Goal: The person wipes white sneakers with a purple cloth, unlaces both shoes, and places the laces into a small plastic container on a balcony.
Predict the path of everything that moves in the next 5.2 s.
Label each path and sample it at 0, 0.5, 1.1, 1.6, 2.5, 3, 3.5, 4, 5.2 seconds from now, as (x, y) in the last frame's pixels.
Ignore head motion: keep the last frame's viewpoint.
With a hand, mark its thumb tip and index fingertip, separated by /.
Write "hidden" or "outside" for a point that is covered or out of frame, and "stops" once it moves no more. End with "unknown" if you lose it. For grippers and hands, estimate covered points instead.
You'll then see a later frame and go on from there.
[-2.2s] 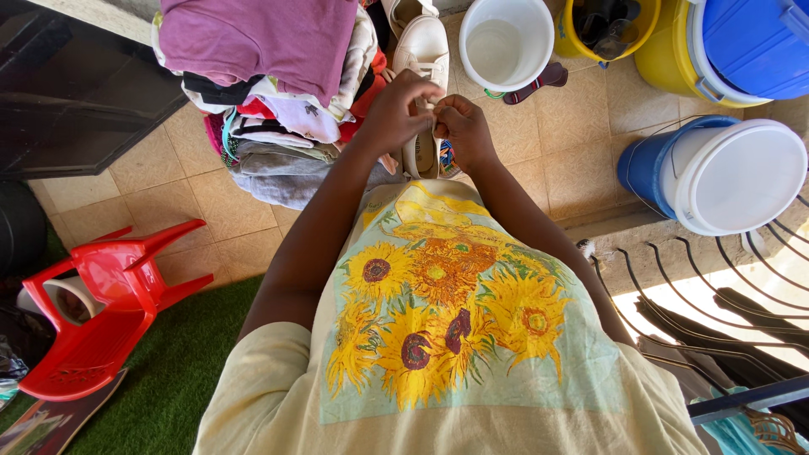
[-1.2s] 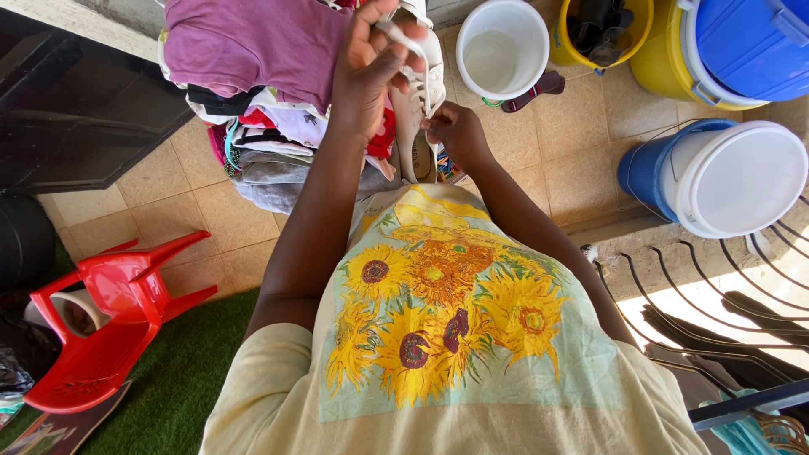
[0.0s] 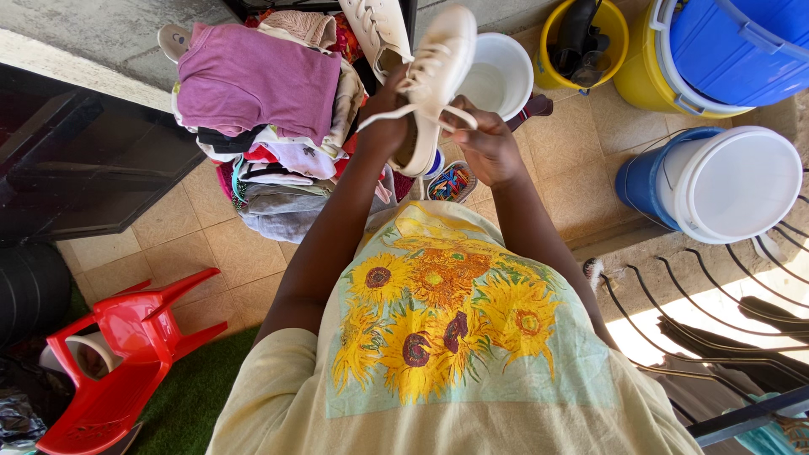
white sneaker: (432, 86) (459, 55) (453, 65) (452, 55) (460, 46) (425, 37) (471, 57) (400, 30) (410, 22)
white shoelace: (425, 99) (445, 81) (455, 73) (455, 97) (464, 97) (458, 97) (482, 78) (464, 94) (492, 76)
left hand: (414, 99)/(412, 67) (421, 88)/(428, 54) (438, 107)/(438, 73) (417, 88)/(398, 46) (440, 96)/(408, 35) (427, 84)/(377, 29) (451, 104)/(441, 40) (405, 65)/(355, 11) (408, 55)/(360, 2)
right hand: (455, 129)/(455, 135) (447, 123)/(461, 95) (457, 113)/(451, 95) (535, 153)/(512, 150) (444, 118)/(450, 130) (533, 98)/(535, 95) (475, 93)/(474, 95) (736, 141)/(686, 153) (608, 119)/(629, 136)

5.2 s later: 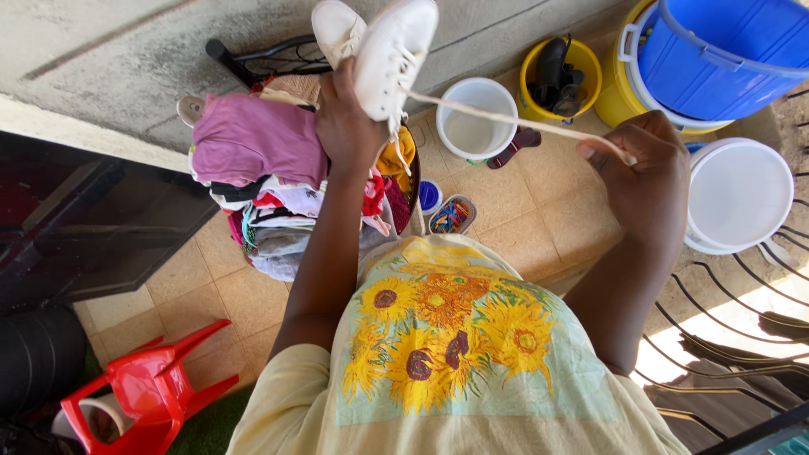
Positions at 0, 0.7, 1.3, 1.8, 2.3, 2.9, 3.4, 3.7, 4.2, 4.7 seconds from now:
white sneaker: (392, 70) (467, 87) (442, 79) (485, 95) (417, 69) (490, 104) (438, 77) (409, 63) (472, 94) (408, 70)
white shoelace: (468, 110) (466, 114) (460, 129) (488, 88) (486, 96) (479, 127) (469, 104) (494, 81) (482, 125) (489, 100)
left hand: (394, 98)/(347, 58) (447, 119)/(409, 70) (414, 95)/(396, 63) (450, 127)/(436, 82) (393, 95)/(374, 63) (457, 128)/(435, 91) (420, 102)/(393, 62) (384, 78)/(367, 53) (429, 106)/(422, 76) (375, 101)/(366, 75)
right hand: (577, 138)/(598, 152) (477, 147)/(505, 166) (531, 133)/(531, 124) (467, 117)/(473, 112) (625, 126)/(613, 158) (484, 108)/(490, 105) (536, 153)/(534, 160) (789, 147)/(752, 174) (515, 103)/(521, 88) outside

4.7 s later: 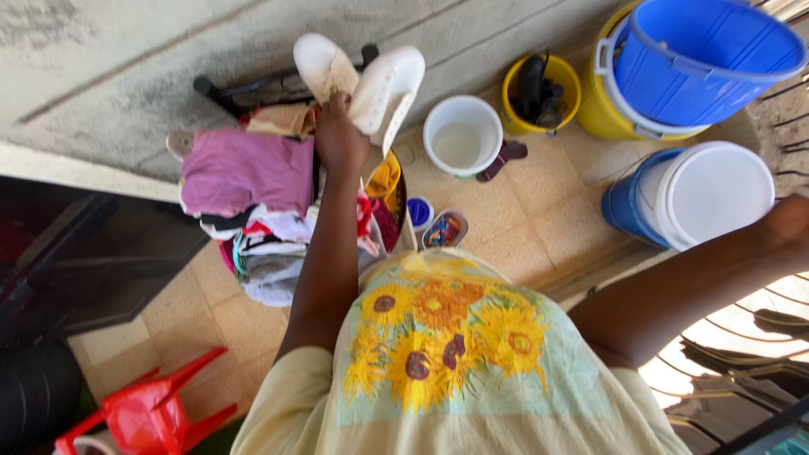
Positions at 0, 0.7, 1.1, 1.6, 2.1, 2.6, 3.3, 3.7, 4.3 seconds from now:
white sneaker: (383, 96) (413, 127) (413, 134) (466, 161) (526, 206) stops
white sneaker: (326, 70) (326, 70) (326, 70) (326, 70) (347, 87) (335, 98) (341, 168) (368, 198) (357, 184)
white shoelace: (468, 120) (474, 95) (453, 136) stops
white shoelace: (334, 78) (334, 78) (334, 78) (334, 78) (347, 98) (334, 104) (360, 157) (363, 181) (365, 185)
left hand: (360, 125)/(350, 102) (391, 149)/(369, 124) (395, 161)/(375, 139) (453, 170)/(422, 143) (385, 153)/(373, 142) (348, 125)/(358, 124) (356, 139)/(373, 149) (331, 154)/(336, 152) (393, 223)/(379, 205)
right hand: outside (507, 65)/(506, 53) (485, 113)/(481, 105) (473, 184)/(464, 180) (516, 179)/(510, 177) (457, 163)/(448, 158) (376, 166)/(381, 141) (402, 194)/(399, 181) (397, 210)/(389, 201)

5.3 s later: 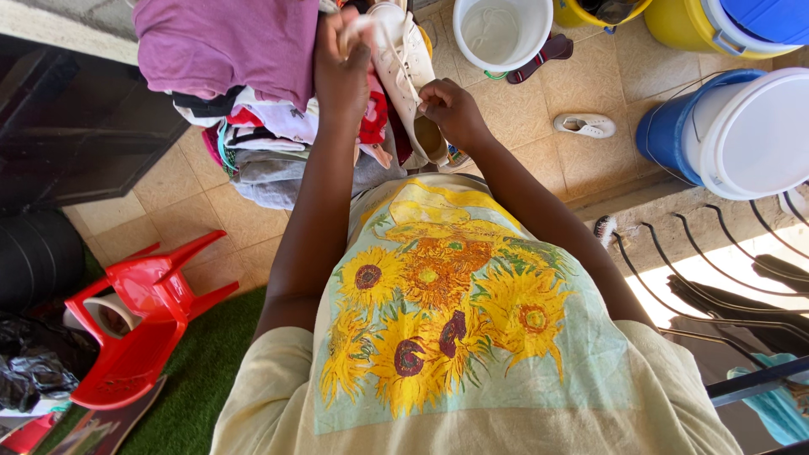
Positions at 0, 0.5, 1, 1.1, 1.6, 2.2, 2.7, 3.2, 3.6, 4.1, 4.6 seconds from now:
white shoelace: (394, 61) (412, 81) (409, 60) (408, 58) (410, 65) (407, 73) (400, 57) (407, 68) (403, 57) stops
left hand: (372, 33)/(361, 20) (409, 88)/(411, 83) (413, 101)/(408, 98) (414, 103)/(407, 99) (418, 97)/(409, 99) (393, 47)/(383, 28) (411, 95)/(407, 87) (405, 83)/(403, 87) (413, 86)/(407, 86) (413, 93)/(405, 93) (412, 88)/(415, 78)
right hand: (421, 110)/(422, 103) (423, 101)/(424, 97) (426, 100)/(423, 96) (427, 101)/(424, 94) (426, 94)/(425, 88) (419, 101)/(419, 95) (423, 96)/(421, 92) (427, 89)/(425, 88) (428, 95)/(424, 92) stops

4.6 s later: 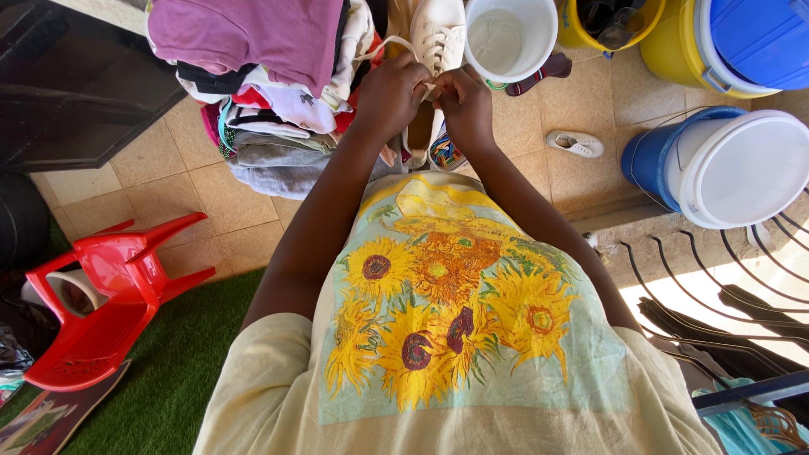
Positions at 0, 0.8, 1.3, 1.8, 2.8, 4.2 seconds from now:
white shoelace: (422, 61) (431, 76) (427, 70) stops
left hand: (424, 89)/(429, 78) (419, 92)/(416, 90) (416, 96)/(414, 93) (422, 92)/(417, 87) (416, 96)/(413, 90) (417, 91)/(411, 90)
right hand: (442, 97)/(437, 90) (434, 102)/(427, 108) (430, 95)/(426, 96) stops

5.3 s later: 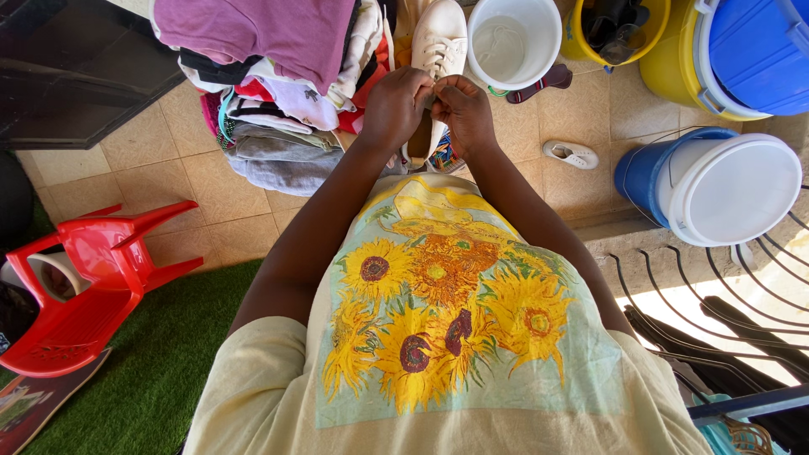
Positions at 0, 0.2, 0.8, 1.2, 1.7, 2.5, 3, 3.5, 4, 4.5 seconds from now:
left hand: (430, 88)/(425, 81) (422, 94)/(422, 89) (415, 94)/(420, 89) (426, 95)/(421, 93) (428, 55)/(420, 48) (426, 107)/(445, 55) (425, 103)/(430, 45) (426, 102)/(431, 87) (434, 100)/(439, 87) (438, 102)/(435, 98)
right hand: (442, 88)/(438, 89) (440, 91)/(436, 94) (437, 97)/(432, 101) (435, 96)/(430, 98) (435, 96)/(434, 98) (456, 74)/(454, 86) (449, 85)/(447, 83) (476, 82)/(475, 78) (447, 90)/(445, 96) (451, 103)/(462, 96)

